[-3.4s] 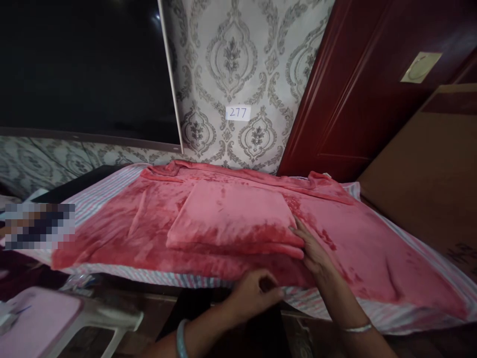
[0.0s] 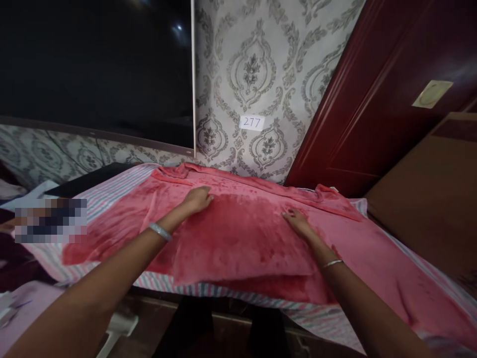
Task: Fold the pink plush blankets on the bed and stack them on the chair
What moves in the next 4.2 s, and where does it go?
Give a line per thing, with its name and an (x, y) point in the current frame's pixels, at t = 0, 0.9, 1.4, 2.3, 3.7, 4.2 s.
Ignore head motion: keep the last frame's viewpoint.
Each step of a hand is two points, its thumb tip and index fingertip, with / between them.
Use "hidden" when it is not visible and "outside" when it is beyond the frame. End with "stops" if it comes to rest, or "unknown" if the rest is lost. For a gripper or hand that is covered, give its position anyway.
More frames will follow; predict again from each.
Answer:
right hand: (282, 212)/(282, 208) (252, 205)/(253, 199) (258, 202)/(260, 201) (233, 209)/(229, 201) (233, 199)/(232, 192) (251, 202)/(252, 200)

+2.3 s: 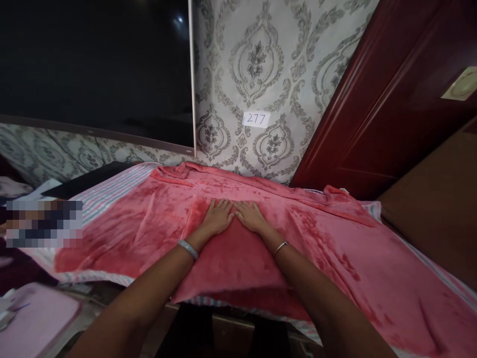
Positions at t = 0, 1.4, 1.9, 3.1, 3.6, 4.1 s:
folded pink plush blanket: (237, 249) (237, 249) (237, 249) (238, 243) (243, 244) (253, 199)
left hand: (233, 215)/(233, 205) (216, 206)/(213, 201) (215, 205)/(214, 200) unknown
right hand: (236, 213)/(232, 204) (236, 203)/(235, 194) (255, 205)/(256, 203) (268, 207)/(264, 200) (271, 208)/(268, 202) (301, 172)/(299, 168)

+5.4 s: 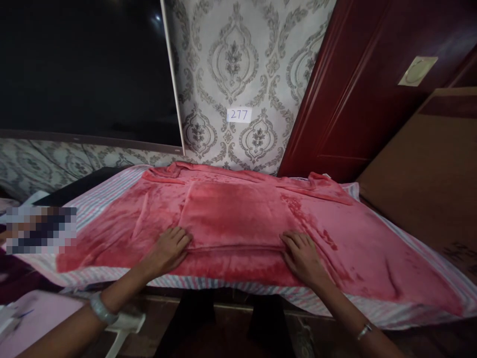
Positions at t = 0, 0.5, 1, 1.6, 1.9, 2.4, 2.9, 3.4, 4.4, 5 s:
left hand: (184, 244)/(191, 239) (244, 247)/(248, 231) (241, 249)/(250, 233) (242, 247)/(250, 233) (242, 246)/(249, 231) (271, 237)/(278, 224) (274, 209)/(280, 201) (270, 196)/(271, 189) (255, 218)/(258, 206) (240, 192)/(240, 186)
right hand: (287, 248)/(280, 239) (245, 227)/(235, 214) (249, 203)/(246, 193) (255, 194)/(256, 187) (258, 207)/(261, 197) (270, 242)/(268, 225) (270, 247)/(266, 227) (271, 248)/(268, 228) (250, 229)/(248, 216) (252, 232)/(248, 216)

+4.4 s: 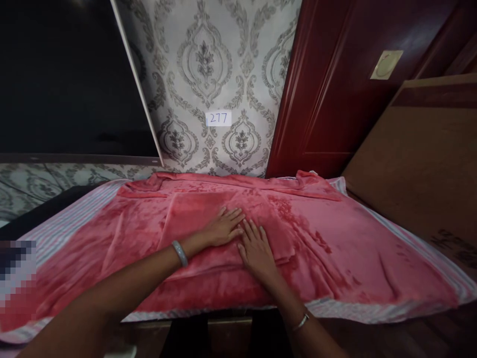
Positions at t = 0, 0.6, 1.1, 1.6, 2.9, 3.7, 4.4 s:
left hand: (244, 230)/(246, 215) (227, 201)/(227, 194) (229, 203)/(228, 193) (220, 226)/(225, 212) (194, 206)/(195, 199) (199, 236)/(204, 220) (192, 204)/(191, 199)
right hand: (239, 242)/(237, 228) (242, 246)/(237, 228) (242, 244)/(237, 228) (208, 238)/(204, 225) (209, 247)/(202, 232) (177, 284)/(165, 265) (174, 282)/(166, 263)

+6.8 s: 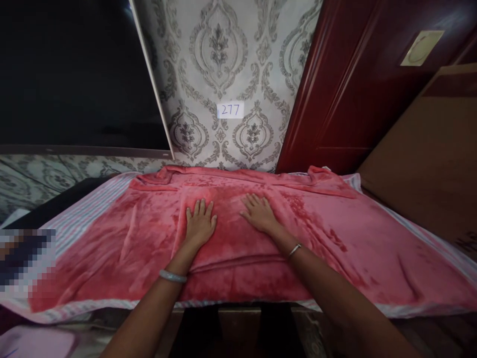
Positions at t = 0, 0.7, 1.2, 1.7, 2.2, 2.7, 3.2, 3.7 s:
left hand: (212, 216)/(210, 203) (213, 217)/(211, 204) (212, 217)/(210, 204) (212, 216)/(211, 203) (210, 196)/(207, 188) (206, 196)/(203, 190) stops
right hand: (240, 212)/(241, 200) (268, 207)/(273, 197) (211, 203)/(209, 194) (262, 193)/(265, 189) (262, 193)/(264, 189) (262, 194)/(265, 189) (211, 202)/(207, 193) (263, 197)/(265, 191)

